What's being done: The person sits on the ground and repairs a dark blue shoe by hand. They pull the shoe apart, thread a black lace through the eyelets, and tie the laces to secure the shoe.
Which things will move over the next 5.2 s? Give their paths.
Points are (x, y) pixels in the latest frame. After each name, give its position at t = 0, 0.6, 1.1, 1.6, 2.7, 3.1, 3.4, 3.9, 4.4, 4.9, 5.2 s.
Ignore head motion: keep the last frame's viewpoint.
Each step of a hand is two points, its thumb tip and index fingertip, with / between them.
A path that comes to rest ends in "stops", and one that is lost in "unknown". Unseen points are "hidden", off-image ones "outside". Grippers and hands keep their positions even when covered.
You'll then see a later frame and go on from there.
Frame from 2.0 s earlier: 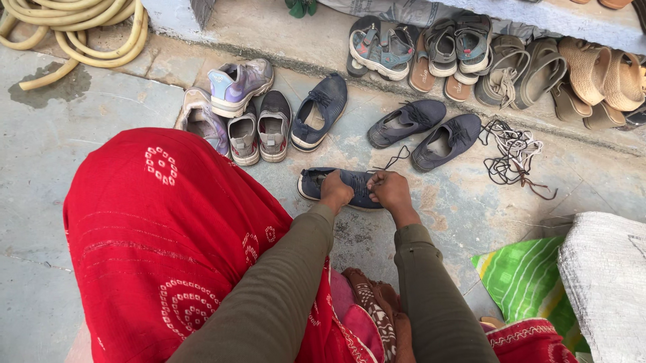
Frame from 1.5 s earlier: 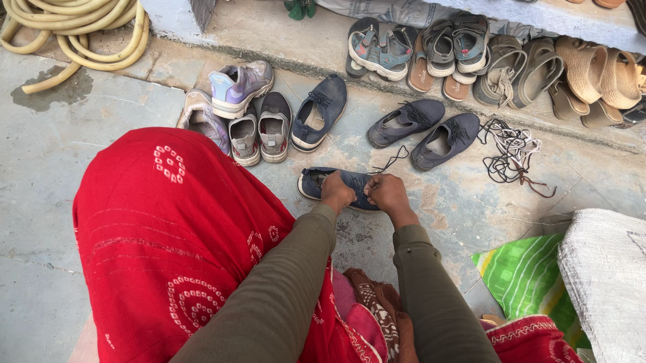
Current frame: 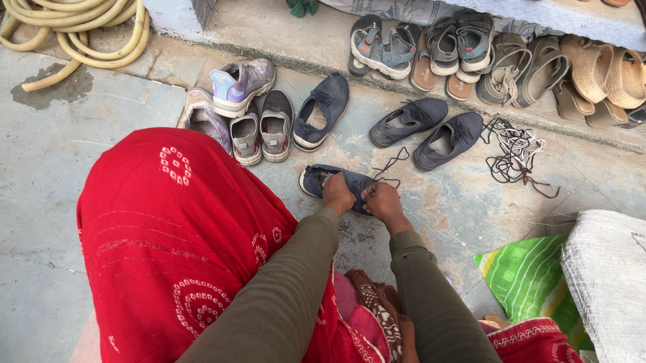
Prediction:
dark blue shoe: (345, 189) (346, 189) (346, 189) (344, 188) (345, 175) (345, 176) (345, 178) stops
black shoelace: (383, 174) (383, 175) (383, 175) (382, 174) (373, 160) (388, 153) (389, 153) (386, 153) (363, 174) (375, 168) (382, 162)
left hand: (354, 198)/(340, 175) (356, 203)/(345, 185) (355, 202)/(346, 185) (356, 198)/(339, 174) (352, 177)/(340, 167) (349, 179)/(338, 166) (349, 183)/(336, 168) (347, 184)/(345, 170) (350, 184)/(353, 175) (351, 169)/(345, 172) (349, 174)/(340, 171)
right hand: (366, 196)/(364, 197) (362, 195)/(364, 200) (364, 195)/(365, 200) (363, 194)/(364, 196) (401, 137)/(399, 137) (495, 67)/(502, 69) (464, 75)/(469, 76) (460, 64)/(464, 66) (378, 155)/(376, 150) (389, 166)/(389, 162) (416, 148)/(415, 146)

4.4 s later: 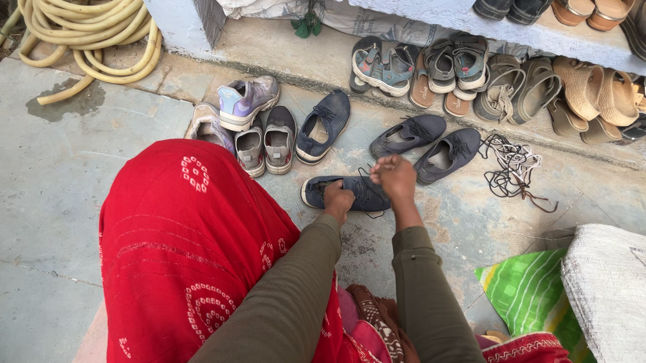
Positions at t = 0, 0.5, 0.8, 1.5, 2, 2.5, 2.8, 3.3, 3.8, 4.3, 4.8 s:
black shoelace: (365, 186) (377, 179) (383, 174) (378, 179) stops
left hand: (352, 196)/(355, 187) (353, 181)/(347, 184) (351, 186)/(342, 183) (353, 183)/(347, 185) (354, 186)/(349, 189) (354, 188)/(352, 193) (355, 189)/(353, 192) (354, 189)/(354, 191) (355, 188)/(355, 191) (356, 191)/(354, 192) (358, 192)/(354, 192)
right hand: (380, 167)/(378, 162) (391, 178)/(390, 174) (416, 161)/(416, 158) (364, 194)/(365, 194) (364, 194)/(364, 194) (362, 197)/(367, 192) stops

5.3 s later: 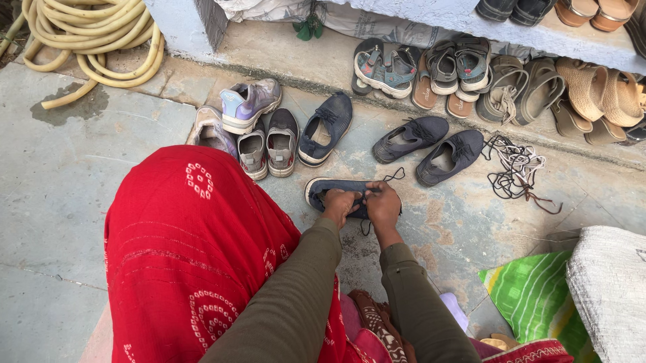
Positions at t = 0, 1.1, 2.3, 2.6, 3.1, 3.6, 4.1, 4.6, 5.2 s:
right hand: (366, 193)/(368, 187) (447, 91)/(443, 93) (370, 192)/(371, 193) (374, 199)/(371, 194) (366, 201)/(369, 195) (368, 199)/(367, 198) (368, 198)/(369, 192) (369, 197)/(369, 192) (363, 208)/(362, 197)

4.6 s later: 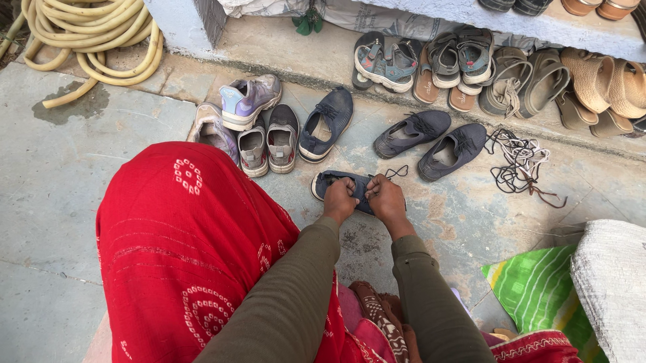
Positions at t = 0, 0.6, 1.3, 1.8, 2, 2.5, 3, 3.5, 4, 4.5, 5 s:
black shoelace: (383, 176) (382, 178) (385, 175) (382, 163) (379, 167) (377, 207) (376, 192) (381, 183) (376, 189) (386, 183) (393, 192)
left hand: (358, 201)/(354, 193) (358, 196)/(351, 191) (351, 189)/(349, 185) (355, 184)/(357, 178) (363, 182)/(361, 180) (360, 180)/(359, 179) (358, 180)/(361, 180) (372, 196)/(368, 192) (364, 186)/(354, 173) (368, 202)/(346, 173) (363, 205)/(348, 183)
right hand: (370, 194)/(370, 188) (364, 204)/(363, 193) (365, 189)/(361, 188) (429, 108)/(433, 108) (401, 119)/(402, 116) (392, 208)/(388, 207) (392, 195)/(392, 196) (380, 189)/(382, 189) (410, 155)/(402, 164) (447, 131)/(438, 138) (458, 125)/(445, 132)

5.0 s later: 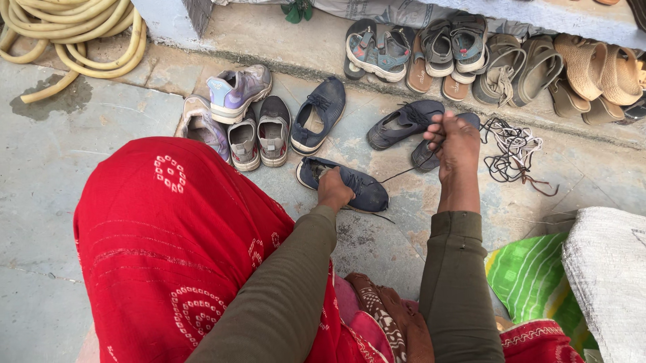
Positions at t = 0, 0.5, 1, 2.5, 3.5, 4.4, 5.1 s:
black shoelace: (384, 182) (389, 201) (363, 194) (358, 189) (355, 189) (354, 187) (377, 175)
right hand: (448, 111)/(436, 119) (393, 153)/(382, 150) (362, 184)/(365, 189) (364, 192)/(365, 190) (359, 197)/(362, 197) (356, 198)/(359, 191) (468, 101)/(468, 106)

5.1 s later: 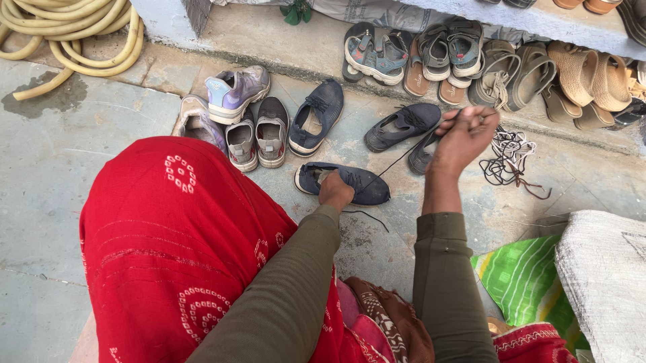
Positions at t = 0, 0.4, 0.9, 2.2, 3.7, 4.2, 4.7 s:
black shoelace: (378, 176) (380, 171) (382, 169) (364, 200) (361, 203) stops
left hand: (346, 192)/(334, 171) (349, 189)/(337, 174) (352, 188)/(340, 174) (356, 186)/(353, 176) (354, 180)/(337, 175) (355, 182)/(337, 176) (354, 177)/(344, 179)
right hand: (468, 105)/(468, 110) (468, 85)/(471, 89) (469, 71)/(474, 73) (362, 181)/(367, 180) (361, 180)/(364, 181) stops

